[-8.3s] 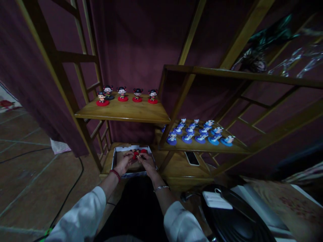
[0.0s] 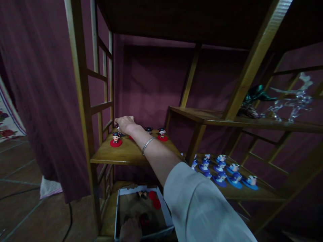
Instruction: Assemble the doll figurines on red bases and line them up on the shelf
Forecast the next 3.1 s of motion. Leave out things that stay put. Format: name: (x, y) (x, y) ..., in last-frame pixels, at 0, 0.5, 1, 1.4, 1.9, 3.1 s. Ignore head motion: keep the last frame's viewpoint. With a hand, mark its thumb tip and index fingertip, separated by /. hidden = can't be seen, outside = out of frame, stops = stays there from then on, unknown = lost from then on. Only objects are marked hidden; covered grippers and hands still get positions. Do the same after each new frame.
right hand: (121, 128)/(116, 126) (127, 128)/(122, 120) (134, 137)/(129, 128) (133, 134)/(129, 127) (133, 135)/(129, 125) (150, 138)/(144, 131)

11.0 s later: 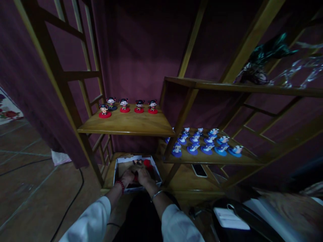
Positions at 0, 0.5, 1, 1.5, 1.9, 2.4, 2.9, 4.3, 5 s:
red-dressed doll figurine on red base: (136, 176) (134, 171) (135, 171) (136, 170) (136, 169) (132, 165) (130, 167) (121, 115) (121, 112)
right hand: (138, 174)/(132, 171) (136, 172)/(134, 165) (136, 175)/(135, 166) (137, 174)/(135, 171) (135, 173)/(134, 167) (132, 171)/(132, 164) (128, 173)/(129, 162) (122, 121)/(125, 120) (121, 120)/(124, 112)

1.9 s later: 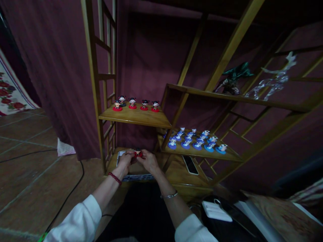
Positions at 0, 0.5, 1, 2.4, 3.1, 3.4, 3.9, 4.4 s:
red-dressed doll figurine on red base: (138, 155) (137, 149) (138, 145) (134, 108) stops
left hand: (136, 155)/(135, 153) (134, 149)/(134, 148) (134, 145)/(133, 142) (128, 119)/(133, 113) (130, 114)/(132, 110) stops
right hand: (137, 158)/(137, 154) (137, 153)/(136, 149) (136, 150)/(137, 143) (133, 113)/(136, 113) (131, 113)/(134, 107) stops

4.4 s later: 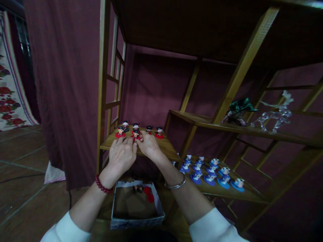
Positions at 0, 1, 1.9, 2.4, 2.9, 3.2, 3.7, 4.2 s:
right hand: (137, 140)/(137, 135) (146, 128)/(144, 122) (135, 129)/(132, 123) (137, 128)/(134, 124) (137, 128)/(134, 125) (136, 128)/(133, 123) (141, 119)/(138, 116) (148, 140)/(144, 136)

